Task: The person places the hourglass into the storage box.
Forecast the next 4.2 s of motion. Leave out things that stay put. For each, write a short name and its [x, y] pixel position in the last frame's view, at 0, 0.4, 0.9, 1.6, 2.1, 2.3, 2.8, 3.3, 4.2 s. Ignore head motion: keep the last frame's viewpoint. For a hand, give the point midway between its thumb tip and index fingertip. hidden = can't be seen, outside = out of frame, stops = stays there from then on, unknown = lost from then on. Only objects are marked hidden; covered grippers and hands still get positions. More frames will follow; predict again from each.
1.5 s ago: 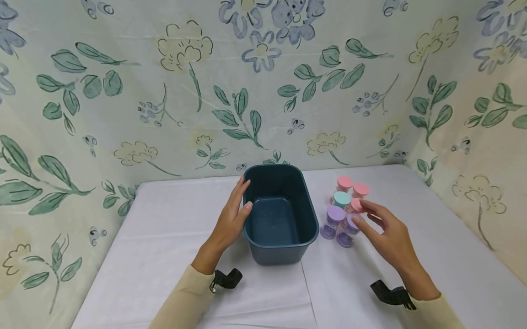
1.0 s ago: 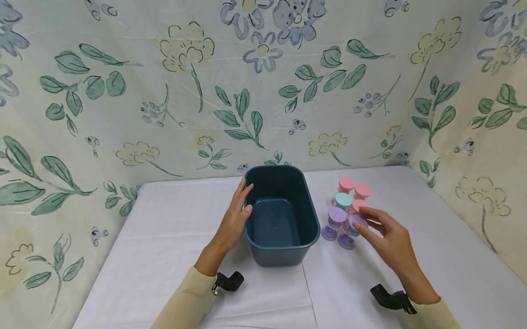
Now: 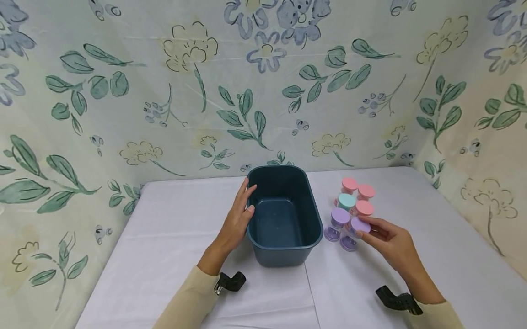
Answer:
purple hourglass: [354, 234] [354, 234] [354, 235] [364, 230] [367, 222] [364, 217] [353, 208] [333, 199] [295, 206]
right hand: [365, 227] [364, 227] [365, 226] [376, 222] [381, 212] [379, 208] [369, 197] [347, 188] [306, 194]

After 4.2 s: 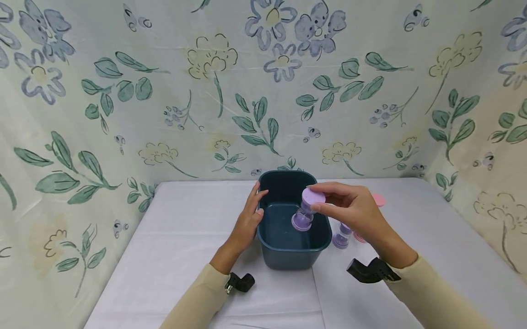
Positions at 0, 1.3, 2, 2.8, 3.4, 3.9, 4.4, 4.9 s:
purple hourglass: [307, 210] [281, 225] [280, 235] [279, 239] stops
right hand: [318, 199] [285, 215] [281, 229] [281, 238] [278, 238] [278, 233] [279, 224] [286, 220]

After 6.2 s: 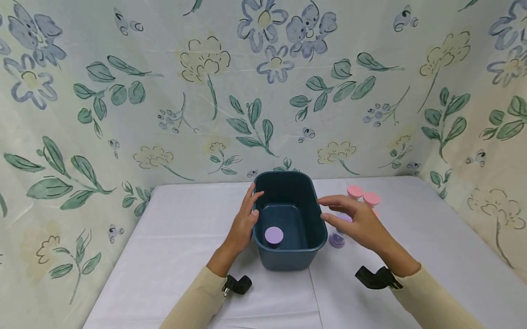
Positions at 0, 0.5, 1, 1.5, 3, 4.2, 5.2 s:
purple hourglass: [340, 232] [340, 232] [340, 232] [344, 232] [342, 234] [341, 230] [341, 217]
right hand: [326, 211] [344, 209] [350, 211] [347, 217] [341, 222] [343, 218] [346, 204]

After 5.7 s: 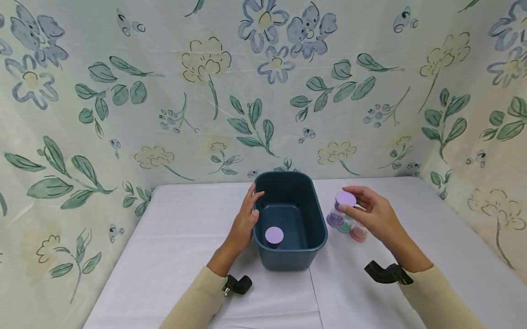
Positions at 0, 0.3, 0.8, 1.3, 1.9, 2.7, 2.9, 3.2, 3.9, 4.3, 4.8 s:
purple hourglass: [340, 209] [339, 206] [337, 197] [329, 189] [315, 187] [294, 191] [290, 191] [285, 194] [276, 193] [274, 190] [273, 187]
right hand: [347, 199] [347, 193] [344, 185] [336, 178] [322, 175] [298, 179] [294, 180] [288, 182] [278, 181] [276, 177] [275, 174]

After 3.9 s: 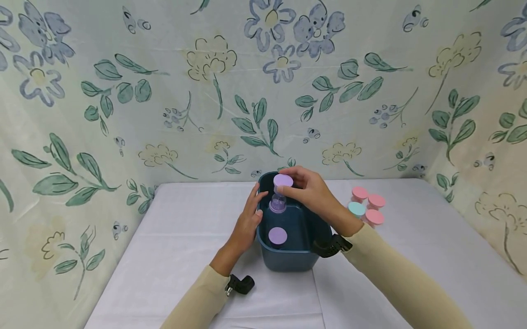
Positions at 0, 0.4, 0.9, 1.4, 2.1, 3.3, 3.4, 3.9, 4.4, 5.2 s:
purple hourglass: [280, 194] [279, 190] [277, 187] [277, 187] [277, 195] [276, 205] stops
right hand: [283, 181] [281, 178] [280, 174] [279, 175] [278, 184] [278, 196] [277, 197] [277, 198] [277, 198] [280, 185]

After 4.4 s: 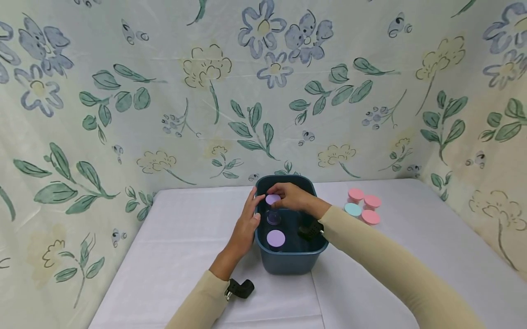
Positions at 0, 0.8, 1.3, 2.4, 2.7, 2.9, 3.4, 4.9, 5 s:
right hand: [274, 200] [276, 188] [282, 183] [318, 180] [328, 185] [334, 187] [349, 191] [377, 201] [378, 201]

